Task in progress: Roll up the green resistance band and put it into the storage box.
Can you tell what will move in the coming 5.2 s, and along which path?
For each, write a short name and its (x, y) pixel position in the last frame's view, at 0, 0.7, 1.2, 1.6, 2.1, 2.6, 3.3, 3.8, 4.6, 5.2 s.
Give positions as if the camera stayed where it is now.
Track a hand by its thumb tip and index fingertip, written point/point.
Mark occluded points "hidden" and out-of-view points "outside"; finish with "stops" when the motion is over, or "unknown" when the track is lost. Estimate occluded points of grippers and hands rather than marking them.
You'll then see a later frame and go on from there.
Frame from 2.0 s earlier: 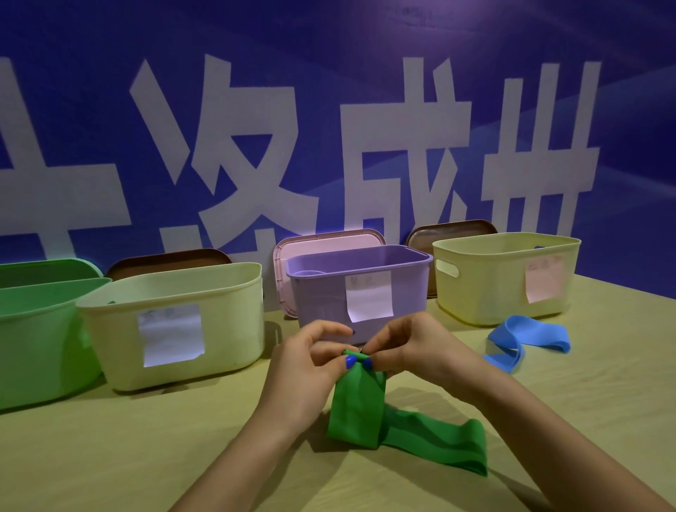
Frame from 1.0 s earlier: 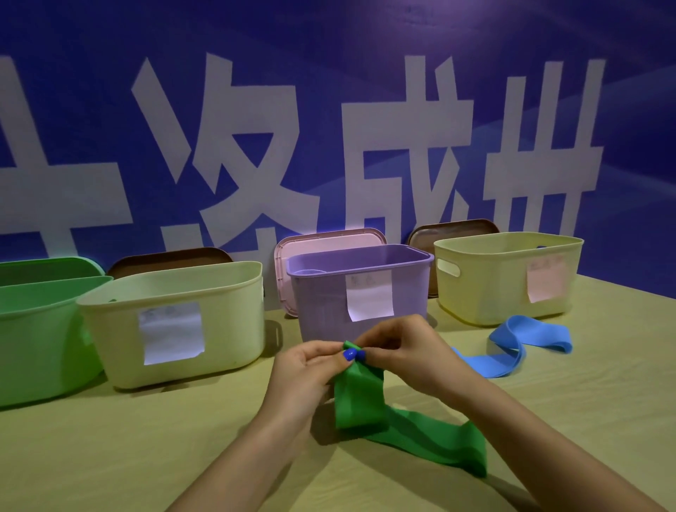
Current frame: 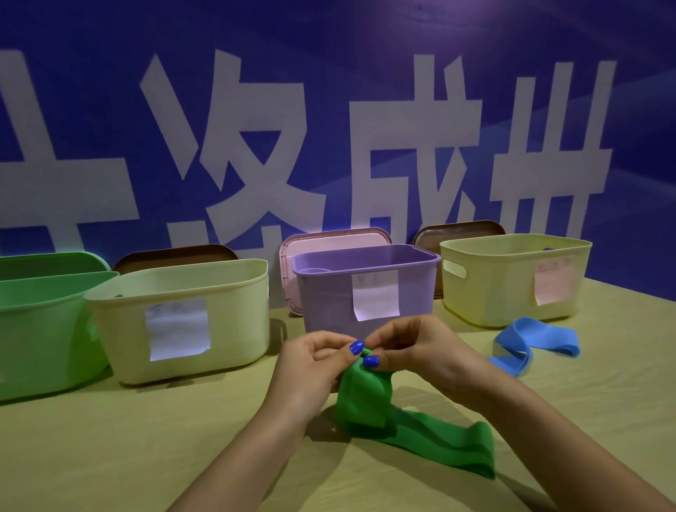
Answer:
green resistance band: (382, 420) (390, 419) (374, 423) (368, 429) (371, 429) (369, 427) (378, 428) (372, 424) (368, 421) (363, 421)
left hand: (360, 344)/(362, 342) (368, 356)/(374, 352) (371, 353)/(368, 348) (370, 357)/(367, 346) (363, 359)/(369, 354) (363, 345)/(363, 348) (370, 373)/(370, 353) (371, 364)/(369, 349) (370, 351)/(364, 350) (362, 342)/(357, 340)
right hand: (368, 361)/(361, 351) (375, 346)/(366, 350) (376, 348)/(366, 350) (371, 346)/(363, 349) (371, 361)/(372, 354) (367, 344)/(356, 346) (368, 345)/(363, 347) (370, 336)/(365, 346) (369, 337)/(361, 346) (366, 332)/(361, 341)

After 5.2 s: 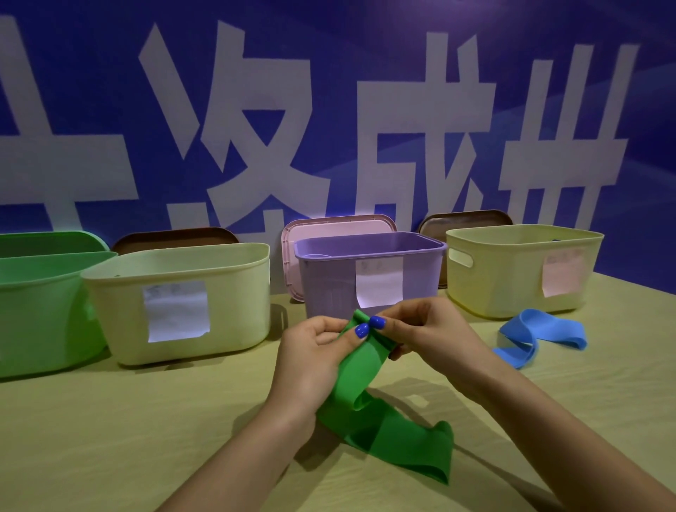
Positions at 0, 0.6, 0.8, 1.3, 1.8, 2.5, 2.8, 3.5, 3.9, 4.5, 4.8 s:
green resistance band: (365, 408) (367, 407) (366, 406) (368, 410) (366, 412) (371, 417) (372, 415) (372, 415) (359, 409) (318, 414) (346, 387)
left hand: (365, 328)/(360, 326) (365, 333)/(366, 324) (363, 333)/(365, 324) (363, 316)/(360, 319) (362, 318)/(360, 317) (363, 336)/(365, 312) (362, 336)/(364, 304) (365, 343)/(355, 305) (374, 342)/(381, 342) (360, 326)/(367, 357) (386, 338)/(374, 360)
right hand: (370, 318)/(364, 327) (365, 322)/(363, 324) (363, 327)/(363, 327) (358, 338)/(359, 330) (366, 330)/(365, 340) (377, 342)/(373, 341) (371, 335)/(369, 333) (370, 337)/(360, 334) (386, 327)/(380, 325) (379, 350)/(372, 336) (377, 362)/(368, 343)

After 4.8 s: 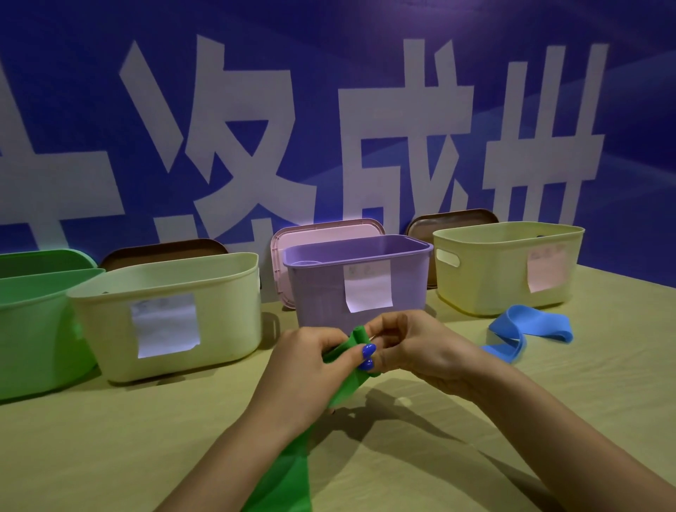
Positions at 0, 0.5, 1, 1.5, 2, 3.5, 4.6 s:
green resistance band: (336, 393) (305, 415) (308, 410) (302, 406) (308, 412) (320, 388) (325, 391)
left hand: (373, 342)/(362, 364) (349, 335)/(355, 343) (351, 354)/(359, 361) (347, 346)/(359, 353) (360, 335)/(362, 357) (358, 357)/(342, 356) (355, 338)/(356, 353)
right hand: (366, 366)/(356, 348) (358, 341)/(341, 333) (369, 344)/(358, 342) (362, 350)/(354, 343) (356, 362)/(353, 349) (365, 346)/(351, 333) (350, 352)/(340, 349)

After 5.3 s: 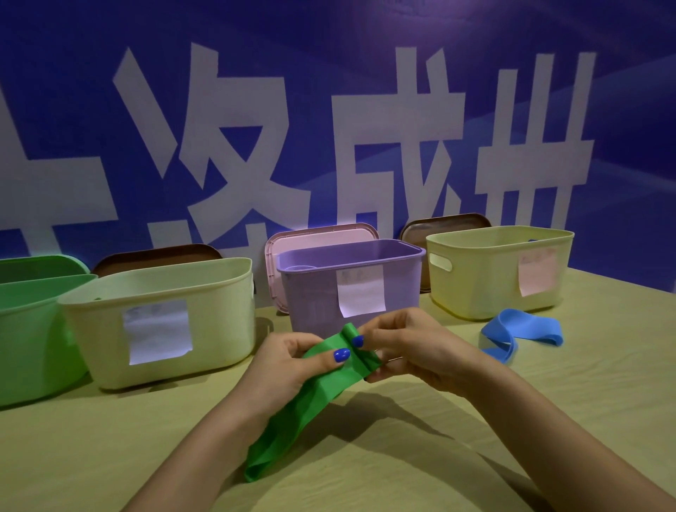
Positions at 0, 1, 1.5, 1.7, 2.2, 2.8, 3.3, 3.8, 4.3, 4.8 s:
green resistance band: (315, 393) (328, 403) (321, 395) (322, 399) (324, 393) (327, 400) (329, 397) (333, 392) (337, 391) (333, 396)
left hand: (346, 352)/(348, 357) (345, 338)/(352, 352) (348, 355)/(346, 352) (349, 365)/(344, 362) (346, 345)/(347, 348) (351, 367)/(346, 363) (349, 377)/(346, 358) (348, 370)/(348, 356) (344, 344)/(350, 356) (359, 377)/(354, 395)
right hand: (356, 338)/(350, 346) (346, 358)/(342, 340) (348, 335)/(338, 341) (349, 340)/(346, 349) (347, 343)/(350, 346) (356, 348)/(343, 351) (354, 353)/(351, 346) (349, 352)/(346, 350) (341, 356)/(334, 351) (352, 347)/(343, 358)

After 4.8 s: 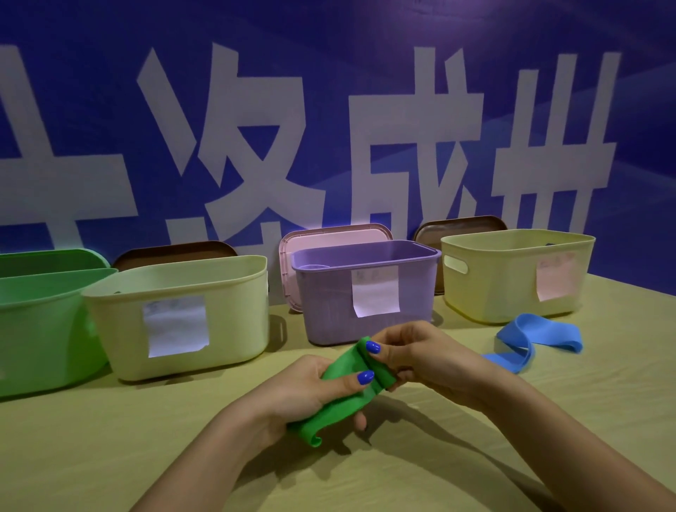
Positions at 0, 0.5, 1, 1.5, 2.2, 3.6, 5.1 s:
green resistance band: (349, 395) (345, 383) (355, 395) (363, 383) (365, 331) (382, 348) (364, 349)
left hand: (376, 377)/(370, 395) (368, 407)/(371, 387) (382, 368)/(387, 375) (371, 339)/(391, 368) (346, 356)/(336, 339) (372, 360)/(374, 339) (381, 376)/(372, 332)
right hand: (368, 347)/(359, 357) (360, 361)/(350, 357) (359, 371)/(359, 350) (365, 343)/(350, 345) (388, 323)/(384, 317) (359, 373)/(358, 352) (363, 351)/(358, 334)

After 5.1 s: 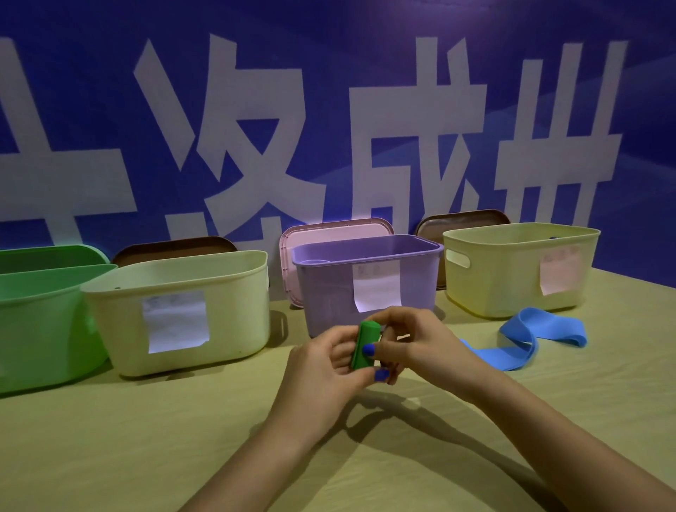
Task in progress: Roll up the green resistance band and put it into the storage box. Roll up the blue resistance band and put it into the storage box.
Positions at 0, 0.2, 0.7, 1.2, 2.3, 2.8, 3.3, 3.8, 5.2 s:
green resistance band: (365, 344) (365, 338) (374, 337) (372, 342) (189, 274) hidden hidden hidden hidden
blue resistance band: (527, 333) (527, 333) (527, 333) (527, 333) (527, 333) (527, 333) (527, 333) (527, 333) (324, 418)
left hand: (382, 371)/(374, 326) (377, 363)/(372, 333) (374, 358)/(380, 341) (372, 358)/(380, 343) (250, 327)/(262, 325) unknown
right hand: (365, 346)/(359, 329) (356, 347)/(361, 331) (360, 333)/(361, 329) (361, 335)/(363, 335) (186, 258)/(189, 250) unknown

